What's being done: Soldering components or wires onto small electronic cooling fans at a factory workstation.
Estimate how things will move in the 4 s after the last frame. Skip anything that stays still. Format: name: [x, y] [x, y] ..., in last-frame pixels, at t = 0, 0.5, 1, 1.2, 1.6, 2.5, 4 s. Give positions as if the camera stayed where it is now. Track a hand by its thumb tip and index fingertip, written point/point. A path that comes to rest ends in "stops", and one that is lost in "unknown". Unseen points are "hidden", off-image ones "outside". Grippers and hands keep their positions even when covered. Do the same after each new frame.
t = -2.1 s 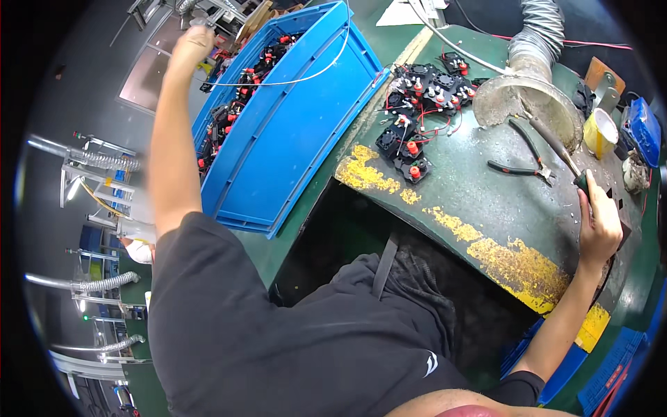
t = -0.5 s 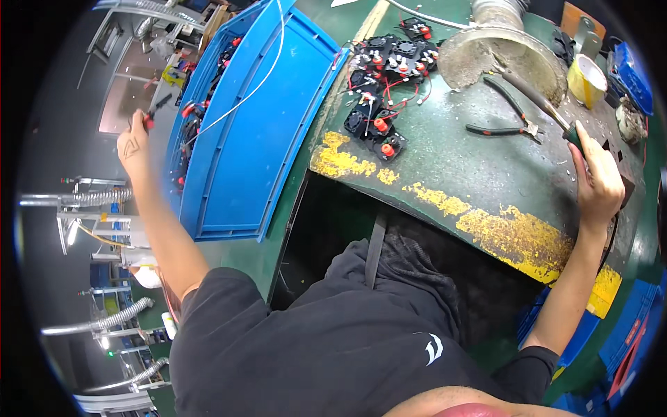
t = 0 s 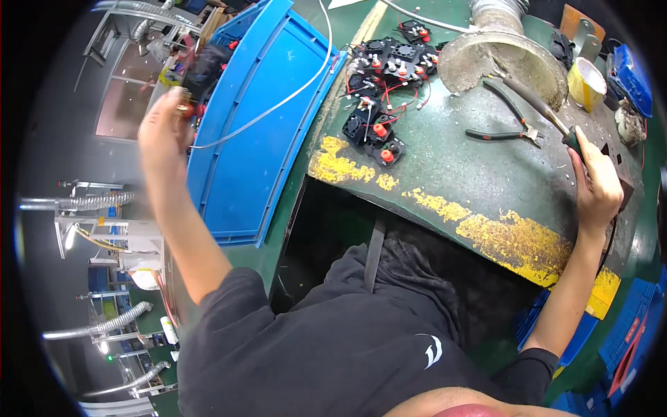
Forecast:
green-handled soldering iron: [554, 120] [555, 113] [562, 113] [564, 110] [567, 113] [572, 164] hidden
silver solder wire: [273, 107] [387, 74] [448, 61] [469, 76] [486, 88] [496, 93] [500, 101]
cooling fan on terminal plate: [200, 75] [452, 102] [484, 114] [492, 96] [498, 98] [502, 99] [505, 96]
left hand: [173, 91]/[182, 99] [421, 103]/[411, 90] [472, 99]/[454, 99] [486, 105]/[464, 101] [496, 101]/[468, 99] [499, 120]/[483, 104] [491, 106]/[496, 99]
right hand: [572, 148]/[576, 125] [578, 148]/[584, 129] [578, 147]/[586, 125] [583, 147]/[591, 127] [582, 146]/[589, 125] [580, 202]/[590, 185] unknown

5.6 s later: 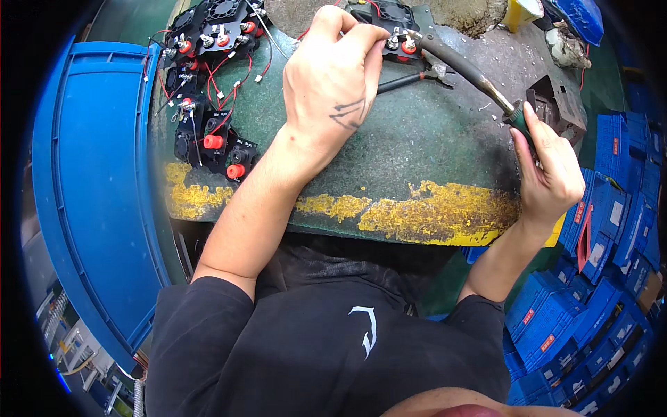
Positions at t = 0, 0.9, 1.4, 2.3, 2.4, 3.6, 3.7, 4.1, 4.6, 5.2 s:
green-handled soldering iron: [493, 93] [491, 91] hidden hidden hidden [501, 86] [505, 83] [506, 62] [492, 67] [491, 65]
silver solder wire: [394, 36] [394, 36] [393, 36] [392, 35] [392, 35] [378, 31] [379, 30] [382, 32] [376, 32] [376, 31]

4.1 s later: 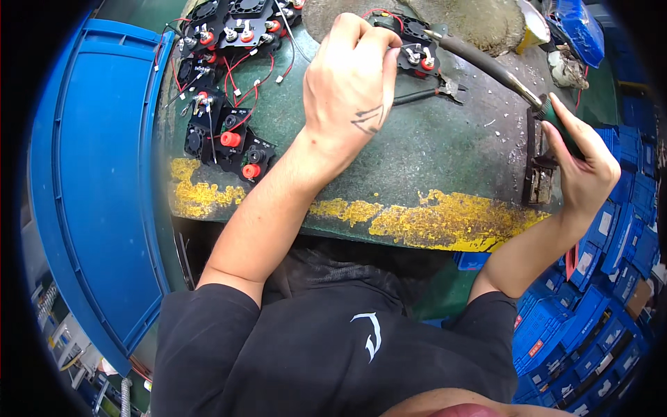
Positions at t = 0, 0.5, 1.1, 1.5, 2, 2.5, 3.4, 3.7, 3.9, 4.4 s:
green-handled soldering iron: [513, 82] [499, 86] [498, 84] [499, 86] [498, 85] [498, 86] [499, 87] [500, 87] [497, 85] [505, 83]
left hand: [395, 49]/[395, 40] [406, 41]/[410, 40] [407, 40]/[413, 39] [405, 45]/[410, 41] [410, 41]/[415, 40] [413, 43]/[415, 40] [408, 49]/[413, 41] [412, 44]/[415, 42] [406, 43]/[410, 40] [392, 51]/[385, 40]
right hand: [545, 122]/[554, 96] [531, 122]/[540, 96] [530, 119]/[538, 95] [529, 120]/[539, 95] [530, 119]/[539, 95] [530, 120]/[539, 95] [530, 121]/[538, 96] [529, 120]/[537, 96] [528, 119]/[536, 95] [534, 118]/[546, 95]

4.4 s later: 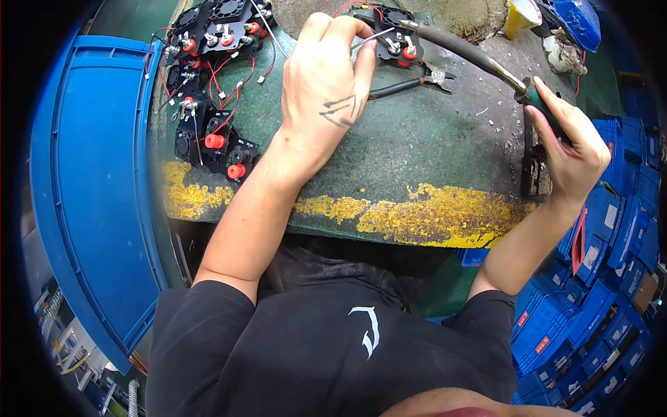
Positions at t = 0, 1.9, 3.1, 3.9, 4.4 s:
green-handled soldering iron: [496, 70] [496, 43] [478, 44] [471, 44] [473, 44]
silver solder wire: [375, 36] [216, 76] hidden [104, 113] [64, 166]
cooling fan on terminal plate: [397, 32] [265, 90] stops
left hand: [373, 45]/[365, 34] [229, 80]/[213, 82] unknown
right hand: [529, 106]/[539, 80] [534, 85]/[542, 63] [518, 82]/[525, 61] [511, 79]/[517, 55] [514, 79]/[519, 56]

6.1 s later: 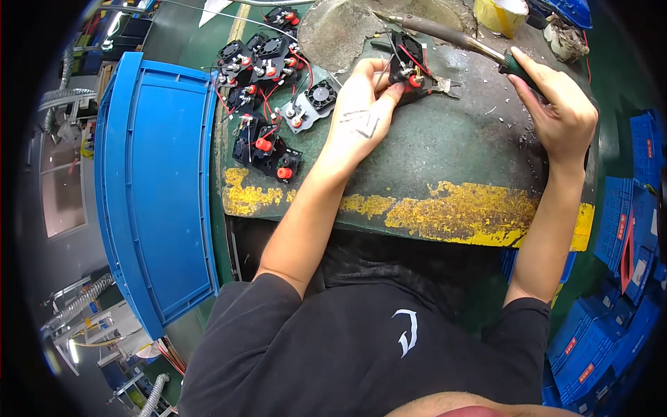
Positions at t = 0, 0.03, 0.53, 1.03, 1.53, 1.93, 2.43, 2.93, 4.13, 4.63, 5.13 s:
silver solder wire: [380, 76] [378, 77] [366, 63] [390, 48] [375, 39] [379, 34] [376, 32] [389, 43] [420, 73] [424, 63] [414, 61]
cooling fan on terminal plate: [407, 63] [405, 63] [403, 64] [408, 63] [401, 59] [398, 60] [397, 58] [401, 57] [418, 68] [421, 67] [415, 67]
left hand: [400, 84]/[394, 69] [401, 85]/[393, 70] [371, 78]/[371, 59] [396, 63]/[393, 57] [383, 51]/[374, 52] [379, 46]/[368, 47] [380, 43]/[376, 40] [424, 67]/[388, 45] [435, 91]/[390, 58] [435, 87]/[391, 63] [428, 82]/[379, 55]

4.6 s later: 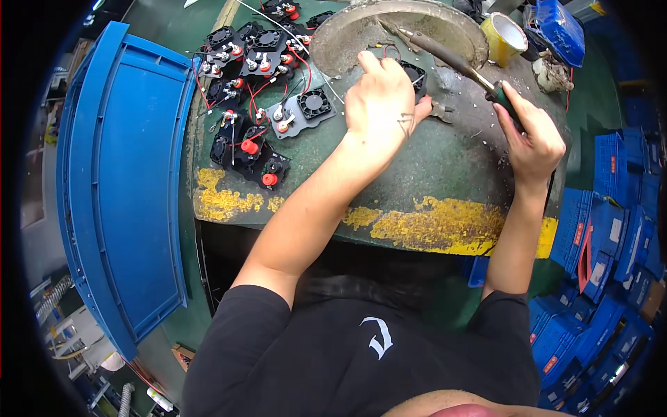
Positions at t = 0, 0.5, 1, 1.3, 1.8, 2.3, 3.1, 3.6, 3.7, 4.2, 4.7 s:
green-handled soldering iron: [473, 74] [480, 71] [481, 71] [478, 69] [481, 72] [475, 72] [473, 74] [483, 78] [490, 82] [504, 113] [489, 124]
silver solder wire: [417, 79] [407, 76] [399, 66] [400, 74] [405, 76] [404, 77] [304, 71] [374, 74] [374, 87] [302, 81] [391, 95]
cooling fan on terminal plate: [413, 82] [407, 81] [399, 70] [399, 78] [403, 82] [400, 78] [388, 79] [394, 86] stops
left hand: [423, 103]/[385, 75] [417, 98]/[374, 65] [416, 92]/[372, 57] [416, 99]/[376, 74] [417, 98]/[373, 66] [420, 94]/[380, 71] [409, 72]/[370, 48] [376, 78]/[373, 72] [380, 88]/[374, 84] [381, 102]/[384, 93] [382, 103]/[380, 96]
right hand: [502, 107]/[508, 85] [505, 105]/[514, 83] [507, 104]/[517, 83] [507, 104]/[515, 83] [506, 105]/[514, 84] [504, 105]/[513, 84] [493, 106]/[504, 86] [515, 113]/[522, 91] [518, 114]/[525, 91] [531, 144]/[536, 117] [520, 149]/[521, 122]

